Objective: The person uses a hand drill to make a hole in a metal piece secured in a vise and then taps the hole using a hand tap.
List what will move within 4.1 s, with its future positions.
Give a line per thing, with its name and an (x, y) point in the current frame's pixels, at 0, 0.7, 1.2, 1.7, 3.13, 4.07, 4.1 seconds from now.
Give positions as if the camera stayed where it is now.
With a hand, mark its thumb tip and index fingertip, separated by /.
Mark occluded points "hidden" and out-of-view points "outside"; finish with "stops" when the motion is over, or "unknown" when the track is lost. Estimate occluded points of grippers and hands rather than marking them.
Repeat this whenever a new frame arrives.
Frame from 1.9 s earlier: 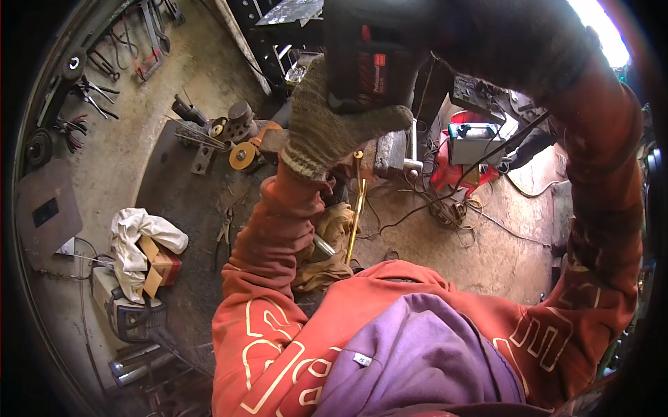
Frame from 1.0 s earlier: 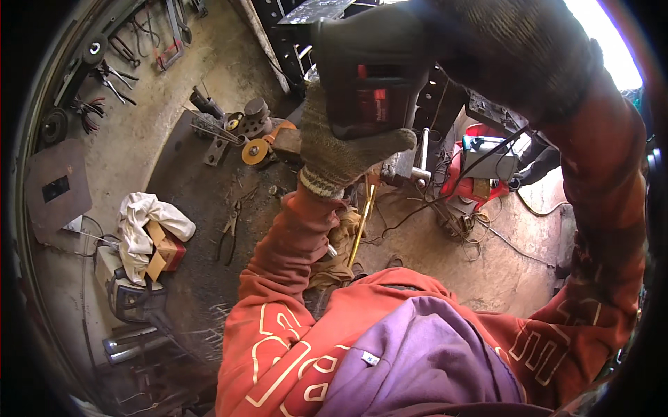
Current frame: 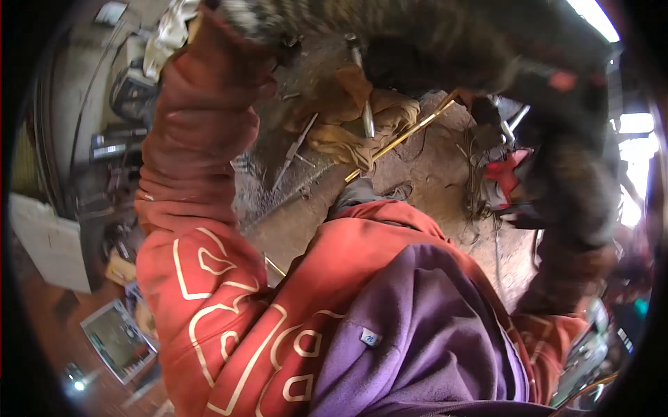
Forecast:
black corded hand drill: (527, 73) (359, 89) (316, 99) (324, 114) stops
steel tap wrench with tap: (294, 149) (306, 130) (291, 62) (532, 46) (499, 81) (499, 99) (497, 98)
left hand: (539, 77)/(537, 5) (302, 152)/(296, 147) (286, 79)/(286, 83) (505, 61)/(513, 35) (513, 54)/(488, 49) (497, 126)/(483, 111) (495, 121)/(485, 108)
right hand: (560, 125)/(549, 84) (380, 114)/(366, 112) (323, 120)/(328, 109) (488, 182)/(491, 161) (504, 97)/(495, 95) (481, 67)/(473, 52) (483, 69)/(474, 56)

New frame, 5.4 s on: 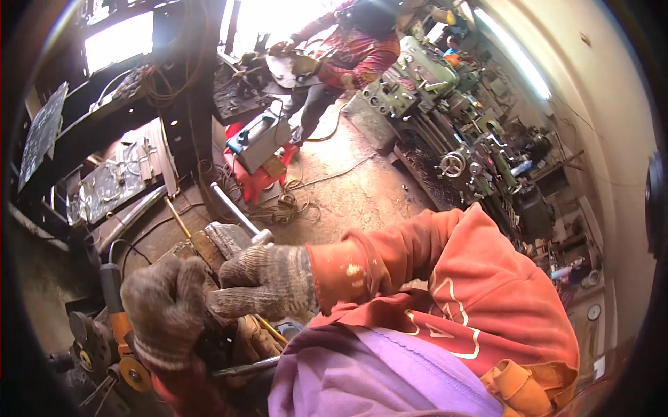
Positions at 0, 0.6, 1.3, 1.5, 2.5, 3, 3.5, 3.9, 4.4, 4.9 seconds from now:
steel tap wrench with tap: hidden hidden hidden (221, 299) (203, 307) (186, 283) (208, 294) (208, 292) (215, 306) (218, 304)
left hand: (192, 259)/(187, 276) (253, 306)/(197, 303) (215, 302)/(207, 305) (173, 261)/(181, 279) (198, 337)/(177, 313) (159, 213)/(158, 197) (226, 320)/(192, 319) (190, 191)/(188, 183) (196, 333)/(183, 313) (167, 232)/(174, 213)
right hand: (220, 313)/(233, 314) (169, 325)/(152, 302) (238, 293)/(232, 291) (242, 309)/(236, 310) (167, 290)/(142, 268) (197, 372)/(156, 350) (157, 282)/(142, 274) (200, 375)/(160, 369) (175, 287)/(155, 271) (176, 357)/(120, 319)

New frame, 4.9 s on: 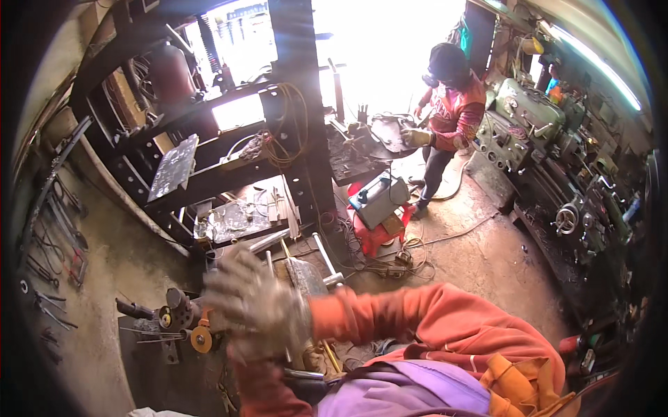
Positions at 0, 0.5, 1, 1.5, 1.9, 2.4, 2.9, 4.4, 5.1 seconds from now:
steel tap wrench with tap: (282, 309) (284, 307) (278, 313) (272, 301) (270, 309) (279, 309) (288, 309) (286, 286) (289, 301)
left hand: (259, 254)/(270, 245) (248, 280)/(250, 269) (259, 316)/(263, 297) (264, 235)/(274, 232) (273, 313)/(272, 299) (268, 255)/(270, 240) (292, 327)/(273, 308) (276, 251)/(273, 237) (298, 234)/(297, 218)
right hand: (234, 326)/(209, 287) (285, 303)/(264, 272) (232, 272)/(223, 242) (248, 358)/(222, 339) (242, 286)/(248, 263) (276, 365)/(246, 315) (250, 291)/(234, 271) (234, 369)/(194, 310) (259, 394)/(206, 339)

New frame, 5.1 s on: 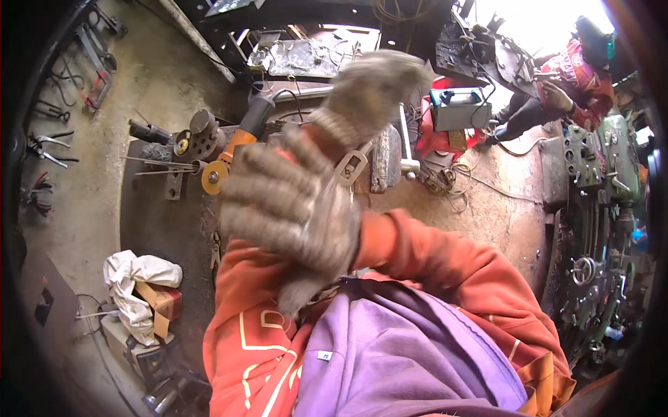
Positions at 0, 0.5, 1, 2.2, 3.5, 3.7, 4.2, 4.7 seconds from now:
steel tap wrench with tap: (351, 167) (351, 172) (353, 174) (356, 169) (365, 158) (361, 164) (336, 170) (349, 171)
left hand: (405, 93)/(409, 75) (294, 169)/(304, 138) (440, 110)/(426, 99) (269, 145)/(301, 127) (394, 88)/(391, 72) (298, 161)/(314, 137) (410, 87)/(410, 85) (334, 188)/(332, 164)
right hand: (269, 287)/(226, 191) (342, 146)/(315, 107) (246, 247)/(227, 159) (348, 146)/(328, 100) (265, 236)/(239, 170) (327, 126)/(315, 80) (259, 279)/(249, 185) (334, 133)/(321, 96)

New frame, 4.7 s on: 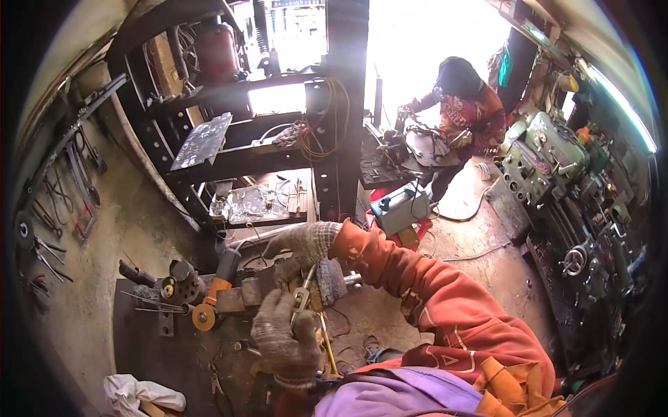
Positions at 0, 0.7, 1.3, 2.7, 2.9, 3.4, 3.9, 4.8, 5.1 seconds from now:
steel tap wrench with tap: (301, 299) (295, 304) hidden hidden (283, 294) (263, 288) (268, 290) (280, 296) (277, 293)
left hand: (289, 312)/(285, 297) (336, 243)/(326, 234) (342, 257)/(326, 252) (375, 275)/(373, 265) (351, 334)/(343, 330) (236, 271)/(240, 274) (317, 277)/(306, 272) (282, 321)/(260, 325) (276, 261)/(261, 261)
right hand: (283, 274)/(267, 248) (290, 355)/(286, 308) (291, 313)/(287, 268) (289, 311)/(293, 261) (284, 306)/(292, 246) (282, 283)/(278, 264) (294, 277)/(287, 254) (309, 266)/(295, 263) (314, 262)/(301, 258)

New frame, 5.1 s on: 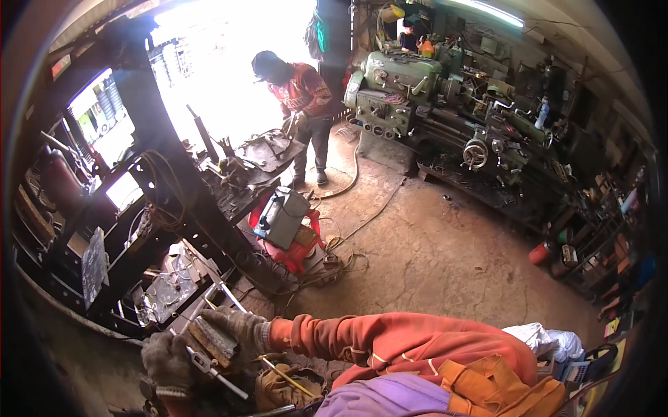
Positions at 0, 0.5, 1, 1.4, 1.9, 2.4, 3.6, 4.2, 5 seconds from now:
steel tap wrench with tap: (204, 364) (203, 364) (210, 366) (204, 366) (226, 346) (204, 360) (210, 362) (213, 367) (211, 371)
left hand: (183, 340)/(175, 346) (278, 366)/(260, 369) (233, 365)/(218, 358) (231, 385)/(218, 383) (217, 327)/(207, 323) (244, 397)/(210, 371) (200, 371)/(192, 374) (247, 401)/(236, 400) (226, 395)/(229, 401)
right hand: (206, 324)/(198, 326) (217, 341)/(201, 319) (210, 332)/(200, 321) (208, 336)/(198, 329) (215, 345)/(199, 325) (225, 367)/(200, 321) (247, 370)/(212, 308) (242, 370)/(209, 312) (239, 369)/(207, 313)

